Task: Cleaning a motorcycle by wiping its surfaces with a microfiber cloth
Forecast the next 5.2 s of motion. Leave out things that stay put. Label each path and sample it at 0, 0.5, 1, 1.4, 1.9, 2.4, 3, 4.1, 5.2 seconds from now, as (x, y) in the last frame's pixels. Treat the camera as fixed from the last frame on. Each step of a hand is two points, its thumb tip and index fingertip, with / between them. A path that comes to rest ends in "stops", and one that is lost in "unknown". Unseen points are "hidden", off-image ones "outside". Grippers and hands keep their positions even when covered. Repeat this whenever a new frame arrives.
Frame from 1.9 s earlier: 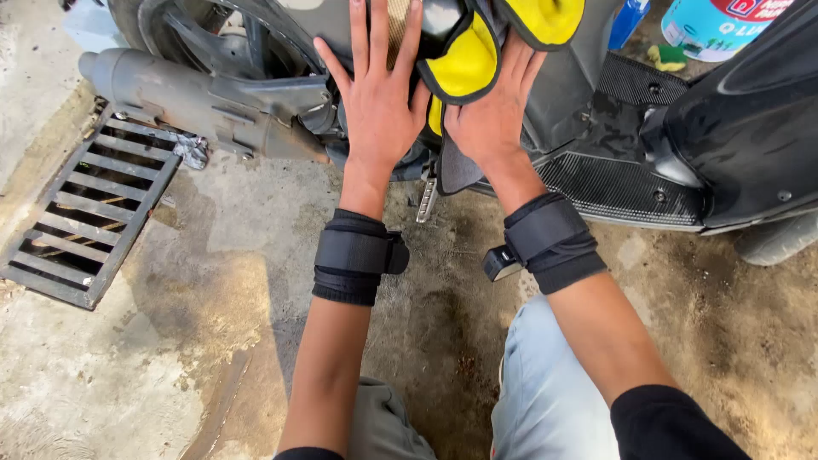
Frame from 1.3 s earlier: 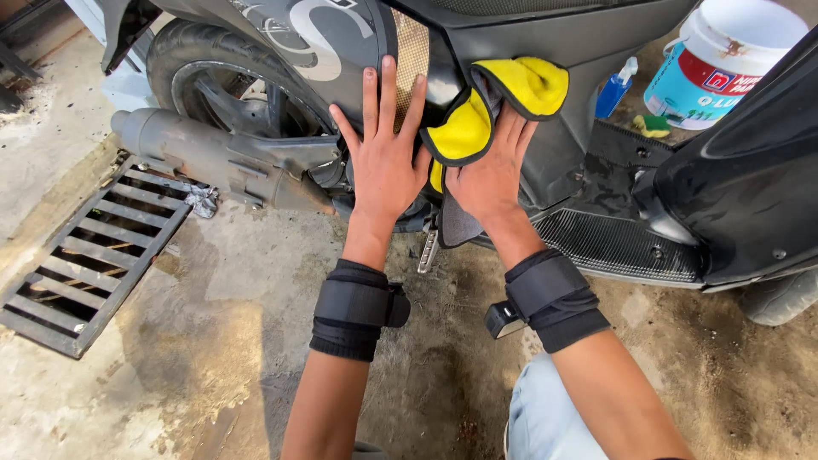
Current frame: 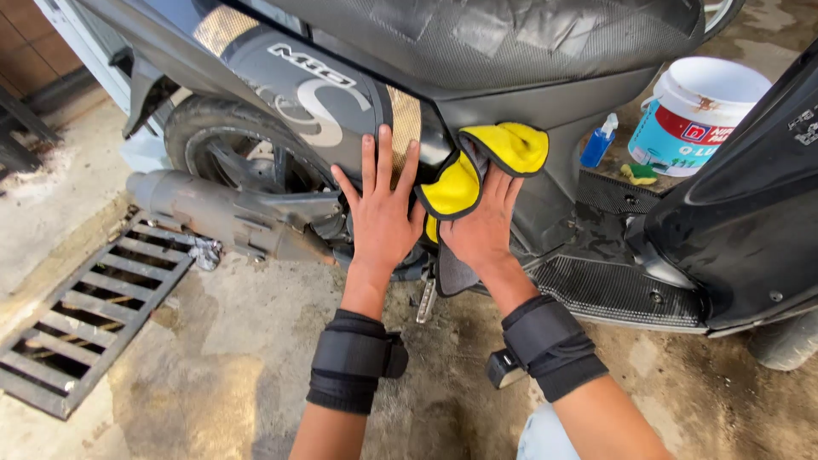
yellow and grey microfiber cloth: (473, 181) (473, 182) (471, 182) (471, 182) (470, 182) (472, 176) (485, 184) (445, 177) (470, 182)
left hand: (417, 200)/(416, 141) (415, 199)/(416, 142) (416, 198)/(415, 143) (416, 197)/(414, 142) (418, 196)/(414, 141) (420, 196)/(415, 143) (424, 195)/(364, 145) (406, 205)/(338, 168) (410, 209)/(332, 159)
right hand: (440, 203)/(470, 150) (441, 207)/(466, 152) (439, 201)/(466, 151) (440, 204)/(464, 152) (440, 199)/(471, 150) (443, 197)/(471, 143) (440, 195)/(484, 148) (426, 207)/(418, 151) (435, 204)/(474, 140)

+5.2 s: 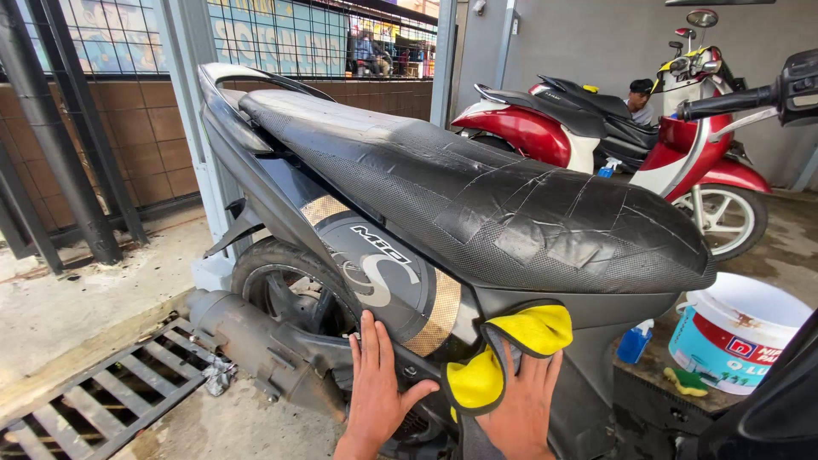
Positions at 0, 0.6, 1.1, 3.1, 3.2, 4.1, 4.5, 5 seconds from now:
yellow and grey microfiber cloth: (501, 364) (505, 365) (486, 365) (513, 365) (529, 371) (541, 382) (538, 380) (536, 394)
left hand: (439, 379)/(377, 316) (441, 403)/(378, 334) (433, 384)/(378, 323) (421, 357)/(382, 304) (439, 371)/(391, 302) (438, 372)/(394, 302) (439, 371)/(394, 303) (442, 373)/(399, 307)
right hand: (464, 379)/(508, 325) (469, 397)/(512, 339) (473, 391)/(484, 336) (507, 381)/(529, 354) (510, 384)/(539, 345) (509, 394)/(541, 348) (496, 390)/(533, 343) (492, 408)/(528, 353)

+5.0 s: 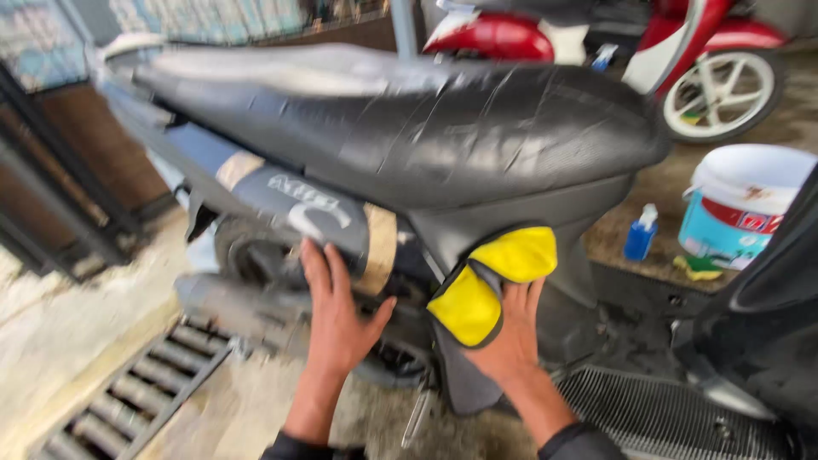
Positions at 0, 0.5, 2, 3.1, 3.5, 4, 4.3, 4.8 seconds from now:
yellow and grey microfiber cloth: (486, 300) (475, 299) (468, 294) (474, 280) (458, 278) (349, 255) (364, 268) (477, 344)
left hand: (390, 299)/(327, 243) (384, 302)/(318, 244) (391, 299)/(329, 242) (377, 307)/(325, 247) (357, 310)/(327, 252) (300, 266)/(278, 209) (246, 249)/(220, 177) (223, 189)/(190, 123)
right hand: (445, 322)/(472, 263) (442, 324)/(471, 264) (421, 313)/(458, 253) (429, 290)/(464, 241) (406, 295)/(436, 247) (316, 276)/(337, 228) (340, 266)/(381, 230) (493, 346)/(498, 343)

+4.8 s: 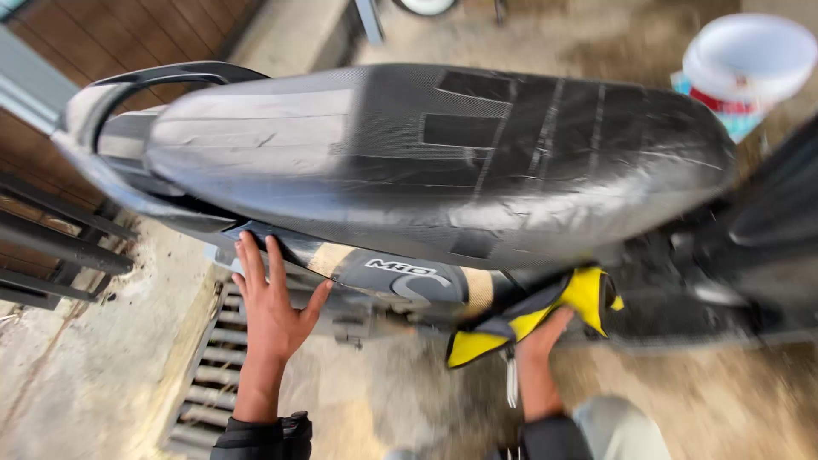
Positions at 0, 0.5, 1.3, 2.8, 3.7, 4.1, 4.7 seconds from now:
yellow and grey microfiber cloth: (537, 317) (531, 162) (109, 130) (123, 154) outside hidden hidden
left hand: (331, 295)/(276, 244) (214, 211)/(130, 143) (180, 120)/(190, 154) (142, 70)/(167, 94) (522, 244)/(460, 233) outside/(751, 127) unknown
right hand: (552, 318)/(553, 312) (487, 186)/(494, 157) (67, 143)/(108, 111) (100, 165)/(118, 128) unknown

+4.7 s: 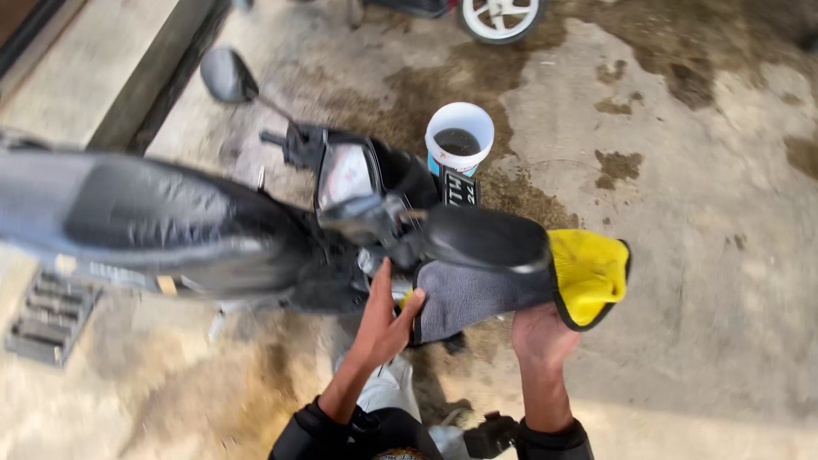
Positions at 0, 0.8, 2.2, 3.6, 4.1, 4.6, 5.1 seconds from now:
yellow and grey microfiber cloth: (530, 289) (579, 194) (426, 153) (383, 119) (401, 137) (386, 142) (407, 146)
left hand: (420, 297)/(385, 263) (517, 289)/(444, 283) (466, 243)/(434, 275) (451, 238)/(421, 255) (454, 147)/(448, 191) (445, 162)/(439, 182) (437, 179)/(429, 196)
right hand: (602, 290)/(597, 250) (538, 216)/(530, 190) (424, 170)/(382, 133) (387, 136)/(355, 113) (403, 142)/(373, 124) (379, 142)/(356, 129) (398, 149)/(388, 156)

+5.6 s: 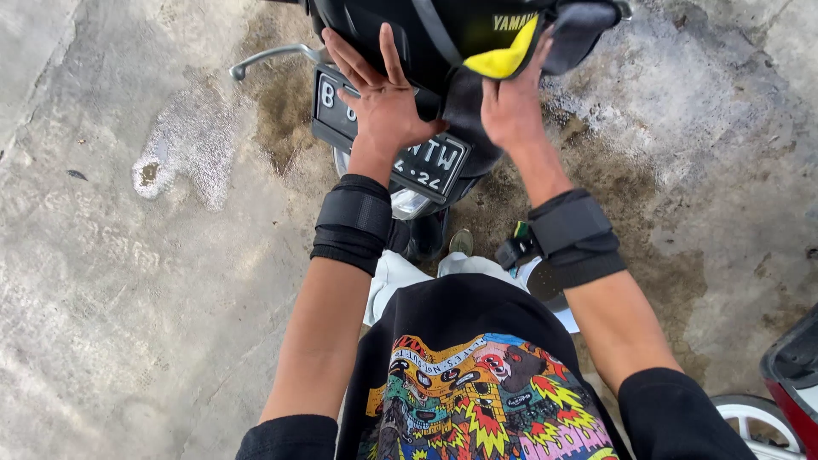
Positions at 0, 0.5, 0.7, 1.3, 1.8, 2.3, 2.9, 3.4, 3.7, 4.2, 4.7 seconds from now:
yellow and grey microfiber cloth: (518, 64) (510, 21) (507, 25) (498, 32) (496, 31) (493, 34) (490, 33) (487, 52) (486, 64) (484, 75) (489, 60)
left hand: (446, 116)/(377, 21) (441, 125)/(374, 13) (440, 125)/(372, 14) (440, 127)/(373, 20) (441, 127)/(372, 21) (442, 125)/(369, 17) (442, 126)/(373, 21) (433, 124)/(378, 35) (441, 114)/(374, 20) (433, 114)/(376, 29) (437, 106)/(371, 37)
right hand: (487, 71)/(496, 33) (451, 51)/outside (455, 83)/(437, 23) (446, 55)/outside (442, 66)/(424, 4) (440, 53)/outside (436, 37)/outside unknown

